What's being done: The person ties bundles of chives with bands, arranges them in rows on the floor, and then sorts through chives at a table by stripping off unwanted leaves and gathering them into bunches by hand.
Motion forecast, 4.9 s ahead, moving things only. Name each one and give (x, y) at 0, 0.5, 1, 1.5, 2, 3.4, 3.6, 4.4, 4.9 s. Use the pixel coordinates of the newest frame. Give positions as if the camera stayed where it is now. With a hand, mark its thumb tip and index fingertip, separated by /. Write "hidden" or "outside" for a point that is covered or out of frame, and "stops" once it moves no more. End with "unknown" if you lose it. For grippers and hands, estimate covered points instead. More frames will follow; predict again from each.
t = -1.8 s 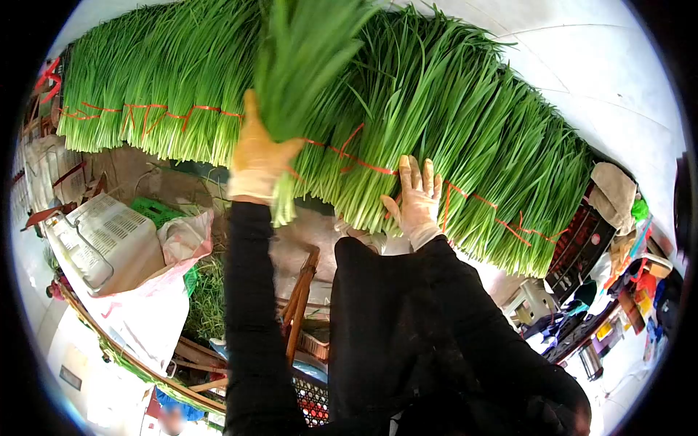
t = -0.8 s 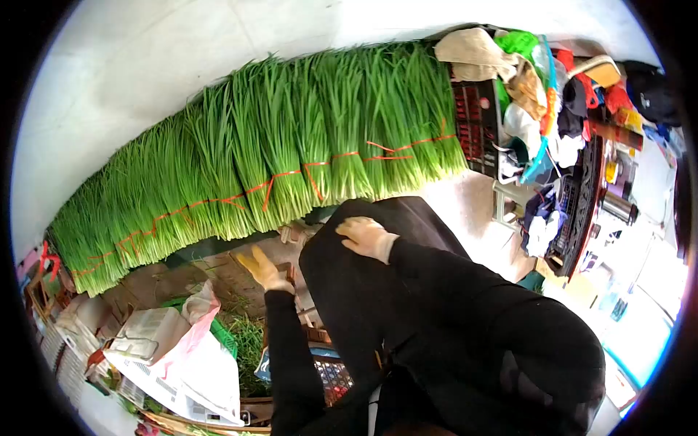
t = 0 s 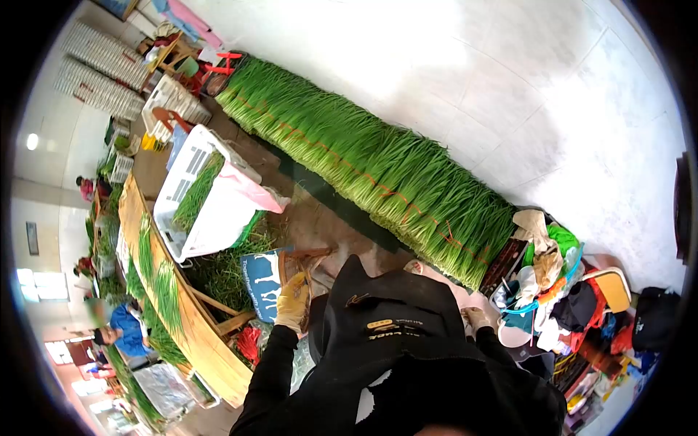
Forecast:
wicker-backed chair with blue deer cushion: (278, 281) (280, 289) (280, 283) (283, 282) (287, 283) (294, 286) (296, 285) (292, 297) (247, 308)
left hand: (307, 287)/(303, 276) (291, 341)/(281, 331) (295, 305)/(287, 296) (286, 295)/(290, 307) (302, 304)/(296, 300) (318, 286)/(333, 295) (330, 271)/(338, 276) (292, 301)/(300, 303) (208, 305)/(208, 302)
right hand: (464, 309)/(462, 312) (460, 315)/(460, 318) (460, 298)/(461, 301) (448, 237)/(449, 244) (393, 172)/(397, 175) (219, 173)/(223, 173) (223, 168)/(226, 167) (187, 179)/(190, 180) (201, 175)/(204, 174)

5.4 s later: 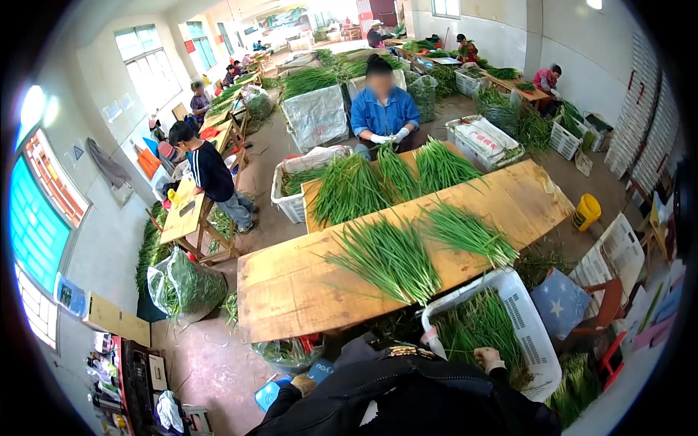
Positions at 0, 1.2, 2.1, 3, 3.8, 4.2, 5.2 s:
small bunch of broad-leaved chives: hidden hidden hidden hidden (350, 293) (379, 270) (340, 315)
left hand: (314, 388)/(312, 386) (308, 303)/(304, 289) (306, 305)/(302, 291) (304, 303)/(303, 291) (348, 322)/(358, 320) (353, 340)/(364, 337) (352, 320)/(355, 320)
right hand: (478, 350)/(475, 353) (386, 361)/(392, 364) (425, 360)/(432, 360) (368, 349)/(368, 344) (358, 307)/(359, 308) (390, 286)/(390, 290) (399, 324)/(396, 329)

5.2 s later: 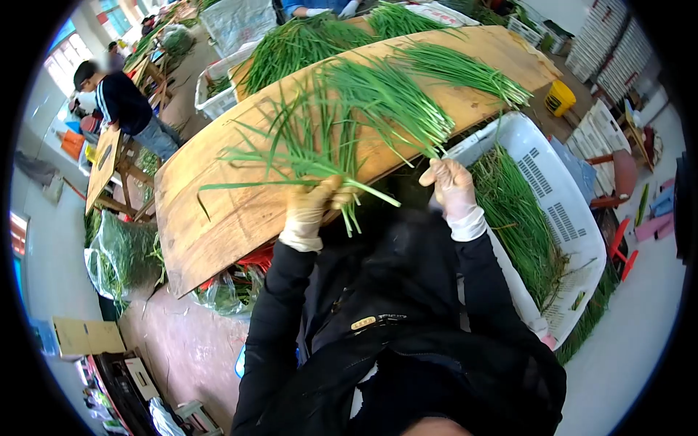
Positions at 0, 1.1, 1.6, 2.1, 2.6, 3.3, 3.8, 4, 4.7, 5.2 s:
small bunch of broad-leaved chives: (311, 172) (344, 156) (296, 164) (290, 161) (247, 181) (199, 205) (192, 198) (190, 202) (190, 212) (190, 212)
few chive stalks: hidden hidden hidden hidden (302, 157) (302, 154) (305, 92) (266, 62) (204, 174) (205, 170)
left hand: (338, 178)/(343, 178) (357, 218)/(364, 231) (329, 156)/(345, 136) (290, 143)/(302, 124) (231, 164)/(245, 148) (224, 216)/(193, 206) (213, 222)/(191, 208) (211, 224)/(189, 210) (200, 220)/(188, 210) (209, 220)/(193, 207)
right hand: (432, 163)/(425, 178) (406, 185)/(397, 182) (373, 213)/(360, 209) (379, 236)/(370, 215) (381, 242)/(377, 250) (308, 221)/(321, 214) (350, 120)/(347, 145) (316, 118)/(316, 148) (239, 208)/(246, 214) (239, 204)/(246, 213)

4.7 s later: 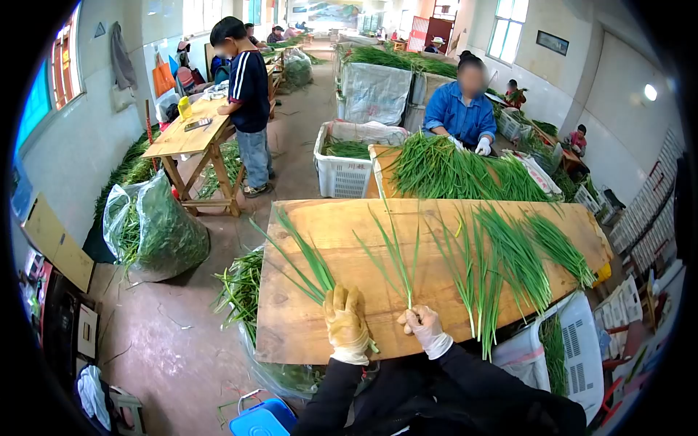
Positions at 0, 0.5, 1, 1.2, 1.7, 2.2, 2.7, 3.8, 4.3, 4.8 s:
few chive stalks: (400, 267) (402, 265) (499, 248) (504, 267) (497, 307) (426, 310) (432, 315) (457, 322) (402, 296) (401, 285)
left hand: (358, 304)/(355, 289) (371, 310)/(363, 290) (372, 306)/(365, 292) (428, 317)/(418, 296) (503, 321)/(504, 313) (441, 315)/(438, 306) (444, 323)/(446, 323) (462, 329)/(461, 323) (422, 311)/(420, 303) (445, 336)/(438, 318)
right hand: (406, 312)/(406, 319) (409, 309)/(406, 318) (488, 291)/(488, 300) (497, 311)/(504, 317) (495, 352)/(489, 353) (507, 378)/(509, 372) (456, 332)/(459, 331) (485, 345)/(474, 361) (445, 295)/(444, 280) (515, 333)/(507, 350)

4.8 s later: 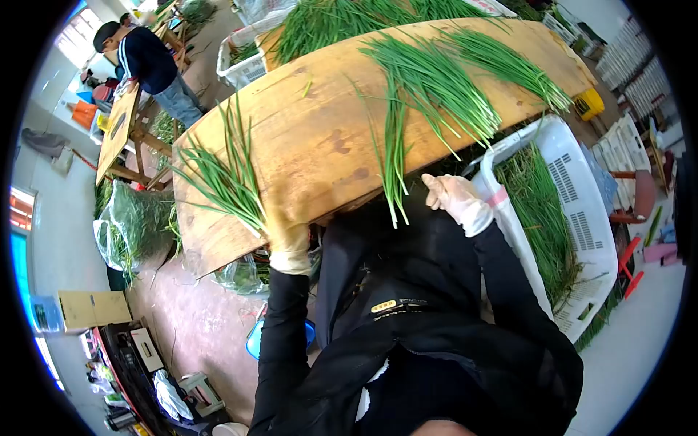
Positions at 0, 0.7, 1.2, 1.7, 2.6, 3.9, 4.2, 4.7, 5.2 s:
small bunch of thin chives: (394, 155) (390, 167) (342, 148) (339, 116) (255, 162) (276, 158) stops
few slender chive stalks: (434, 122) (434, 122) (434, 122) (431, 106) (438, 116) (384, 163) (389, 167) (394, 189) (366, 176)
left hand: (313, 202)/(292, 184) (397, 208)/(398, 203) (340, 169)/(341, 152) (331, 160)/(336, 149) (288, 197)/(263, 179) (394, 200)/(399, 192) (394, 202)/(404, 195) (411, 217)/(416, 211) (380, 188)/(390, 182)
right hand: (422, 179)/(429, 204) (410, 203)/(406, 214) (434, 154)/(434, 144) (451, 132)/(447, 123) (454, 118)/(452, 108) (422, 214)/(423, 208) (407, 208)/(406, 209) (414, 225)/(415, 229) (430, 250)/(436, 255)

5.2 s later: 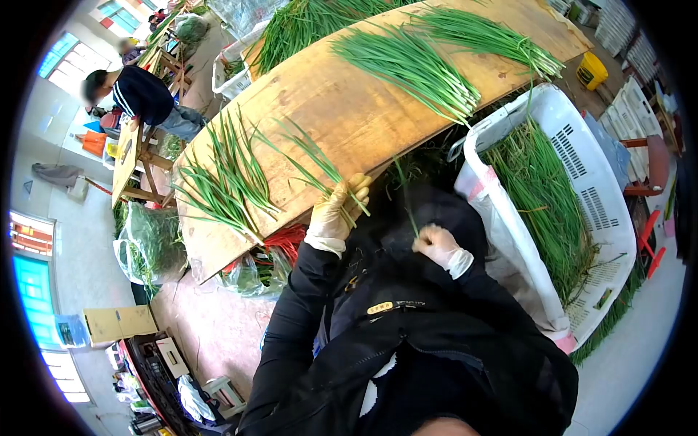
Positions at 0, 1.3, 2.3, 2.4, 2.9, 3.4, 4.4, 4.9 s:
few slender chive stalks: (325, 174) (324, 171) (336, 198) (316, 195) (243, 179) (242, 185) stops
few thick chive stalks: hidden hidden hidden hidden (421, 92) (395, 117) (344, 161) (353, 167)
left hand: (342, 184)/(356, 177) (332, 175)/(343, 166) (349, 207)/(368, 199) (325, 192)/(346, 182) (257, 197)/(236, 186) (364, 190)/(373, 179) (367, 177)/(378, 167) (372, 179)/(382, 173)
right hand: (413, 242)/(421, 247) (395, 244)/(397, 243) (390, 214)/(386, 215) (396, 244)/(395, 246) (462, 129)/(464, 121) (423, 142)/(425, 146) (440, 136)/(452, 132) (398, 190)/(409, 193)

